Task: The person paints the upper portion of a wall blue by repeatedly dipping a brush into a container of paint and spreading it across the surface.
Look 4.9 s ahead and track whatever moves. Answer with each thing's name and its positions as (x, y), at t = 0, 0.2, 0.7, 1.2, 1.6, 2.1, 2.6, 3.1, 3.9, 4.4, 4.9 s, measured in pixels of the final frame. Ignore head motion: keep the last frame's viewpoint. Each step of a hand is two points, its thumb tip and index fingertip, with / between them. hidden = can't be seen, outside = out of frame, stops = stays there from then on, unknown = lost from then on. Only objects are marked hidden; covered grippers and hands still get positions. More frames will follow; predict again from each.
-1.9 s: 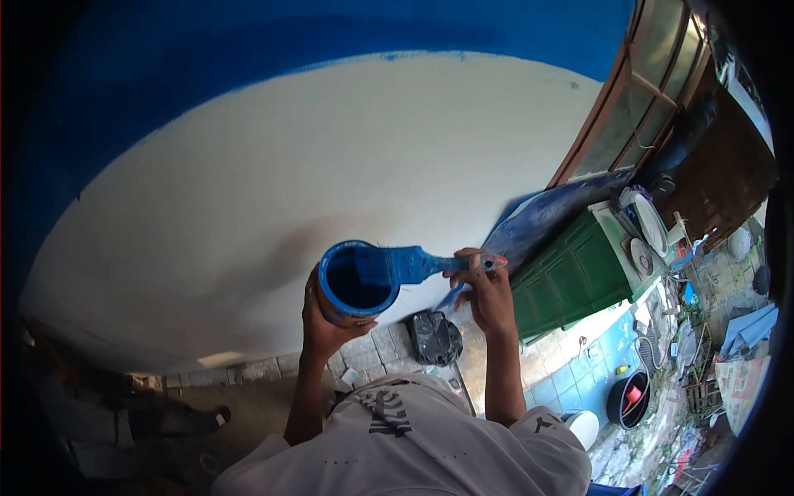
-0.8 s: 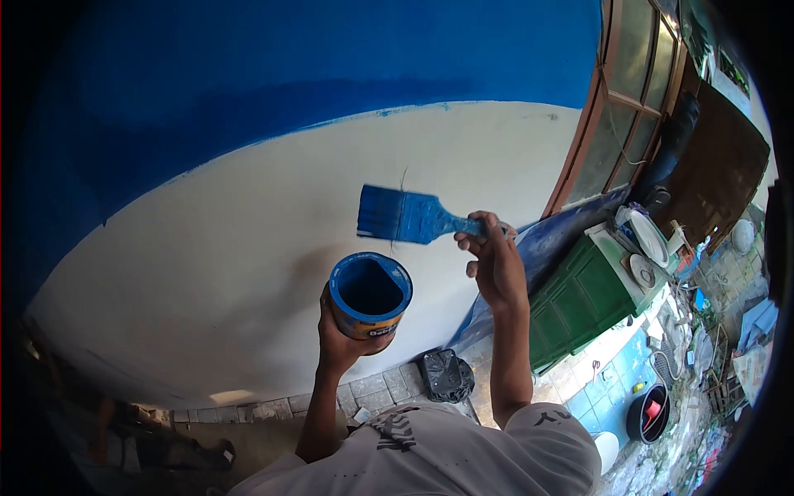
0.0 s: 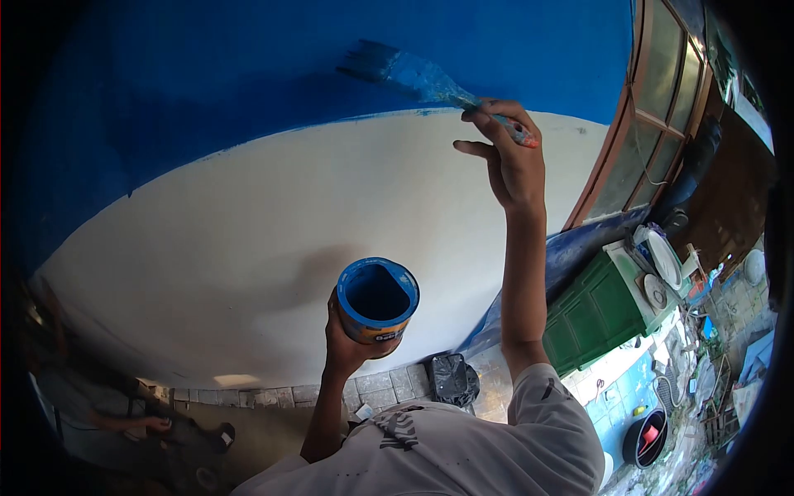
blue paintbrush: (424, 82) (417, 84) (395, 95) (387, 103) (442, 97) (461, 109) (373, 104) (400, 107) (280, 123) (296, 123) (321, 118)
can of blue paint: (376, 300) (372, 302) (372, 304) (366, 305) (374, 303) (391, 303) (391, 306) (385, 306) (353, 315) hidden hidden
left hand: (397, 341)/(350, 287) (393, 343)/(344, 289) (391, 347)/(344, 292) (389, 347)/(341, 293) (395, 344)/(351, 291) (407, 344)/(367, 290) (406, 348)/(365, 292) (401, 346)/(358, 289) (367, 358)/(328, 298) unknown
right hand: (486, 113)/(477, 105) (466, 110)/(467, 101) (433, 117)/(436, 104) (421, 121)/(422, 111) (479, 119)/(481, 111) (496, 143)/(498, 130) (414, 101)/(405, 98) (435, 117)/(434, 105) (303, 118)/(306, 110) (318, 128)/(320, 115) (347, 123)/(349, 111)

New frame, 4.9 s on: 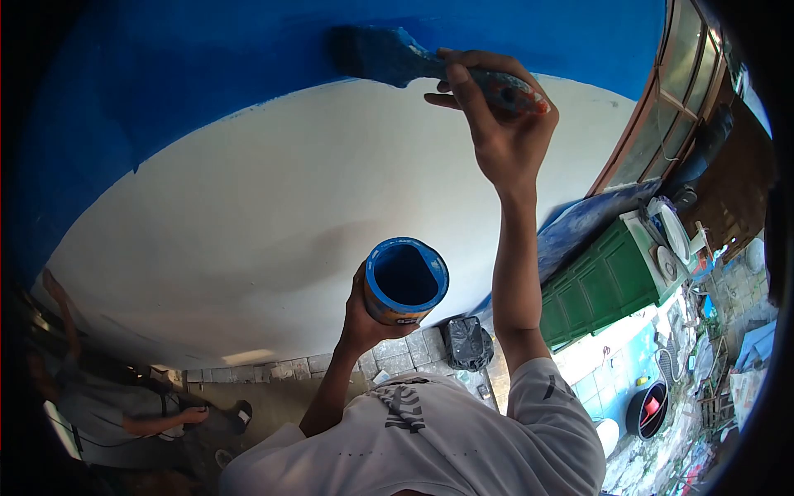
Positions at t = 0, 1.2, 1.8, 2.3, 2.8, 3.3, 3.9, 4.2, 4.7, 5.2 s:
blue paintbrush: (416, 62) (408, 65) (448, 66) (526, 70) (587, 81) (623, 97) (617, 96) (618, 96) (667, 119) (625, 101)
can of blue paint: hidden (403, 274) (410, 271) (413, 272) (430, 275) (432, 276) (463, 271) (461, 268) (458, 266) (479, 268)
right hand: (452, 71)/(449, 58) (449, 69)/(445, 61) (485, 76)/(482, 66) (561, 85)/(558, 76) (615, 97)/(614, 87) (639, 110)/(639, 105) (638, 109)/(635, 103) (643, 113)/(637, 105) (678, 129)/(678, 126) (616, 119)/(623, 111)

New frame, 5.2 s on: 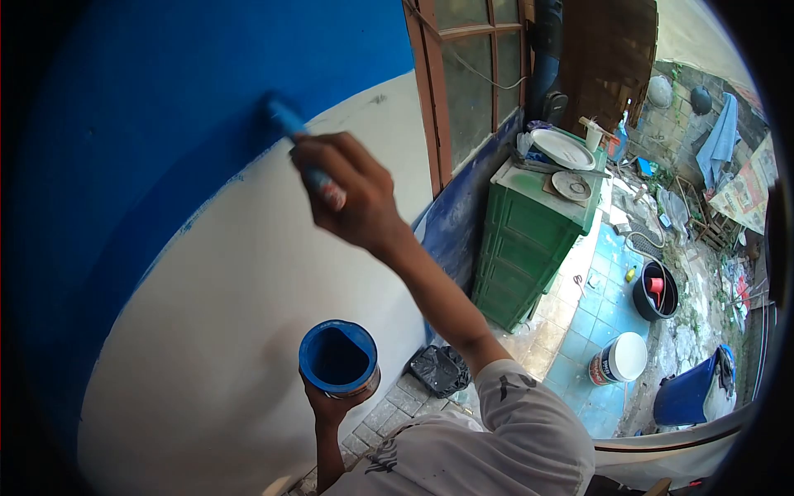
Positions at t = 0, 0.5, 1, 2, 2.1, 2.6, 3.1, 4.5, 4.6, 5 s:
blue paintbrush: (298, 136) (445, 55) (197, 199) (445, 60) (451, 59) (390, 81) (80, 356) (83, 294) (68, 360) (61, 326)
can of blue paint: (340, 361) (322, 364) (328, 372) (331, 376) (333, 376) (332, 373) (310, 403) (242, 464) stops
left hand: (369, 391)/(317, 356) (356, 393)/(302, 363) (360, 401)/(305, 369) (362, 405)/(309, 375) (365, 405)/(312, 374) (365, 402)/(311, 369) (344, 423)/(286, 397) (274, 486)/(229, 462) stops
right hand: (308, 165)/(296, 157) (467, 52)/(465, 51) (216, 198)/(216, 190) (468, 58)/(466, 58) (465, 59)/(466, 58) (424, 81)/(424, 76) (87, 354)/(85, 351) (83, 305)/(88, 281) (68, 361)/(66, 342) (56, 324)/(57, 306)

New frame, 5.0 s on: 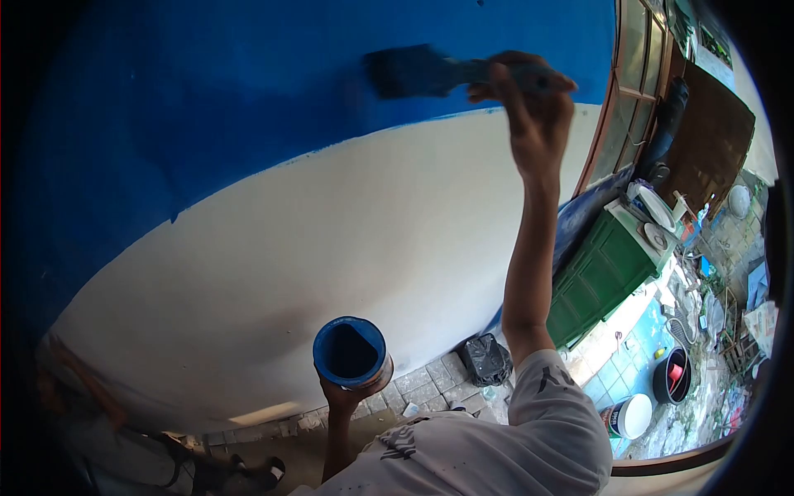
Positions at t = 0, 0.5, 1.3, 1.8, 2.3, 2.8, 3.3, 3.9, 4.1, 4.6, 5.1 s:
blue paintbrush: (449, 73) (395, 61) (518, 64) (538, 74) (558, 66) (550, 74) (569, 80) (554, 96) (546, 91) (569, 84) (591, 90)
can of blue paint: (352, 355) (357, 350) (375, 339) (391, 331) (398, 328) (432, 314) (428, 321) (441, 317) (452, 316) (450, 317) (467, 308)
left hand: (381, 385)/(335, 349) (390, 379)/(345, 343) (403, 370)/(358, 335) (416, 364)/(374, 327) (427, 358)/(380, 326) (458, 343)/(413, 310) (458, 348)/(410, 320) (469, 344)/(422, 316) (476, 344)/(434, 312) (473, 344)/(433, 312) (487, 337)/(453, 300)
right hand: (495, 68)/(487, 62) (429, 29)/(424, 26) (553, 69)/(547, 62) (576, 86)/(571, 79) (591, 73)/(586, 67) (581, 80)/(574, 73) (598, 90)/(594, 86) (585, 95)/(575, 90) (573, 90)/(565, 85) (598, 88)/(591, 83) (613, 92)/(608, 89)

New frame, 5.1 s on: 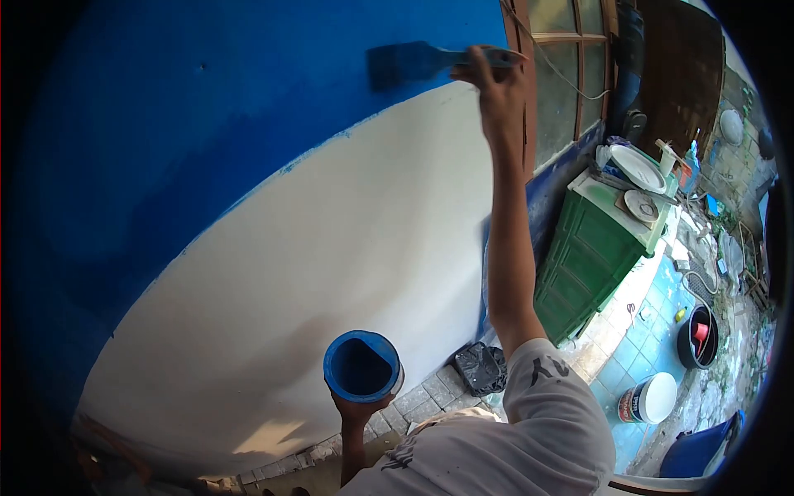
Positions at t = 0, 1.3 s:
blue paintbrush: (434, 61) (462, 100)
left hand: (392, 395)/(347, 361) (404, 392)/(363, 356)
right hand: (469, 47)/(469, 45) (465, 114)/(473, 101)

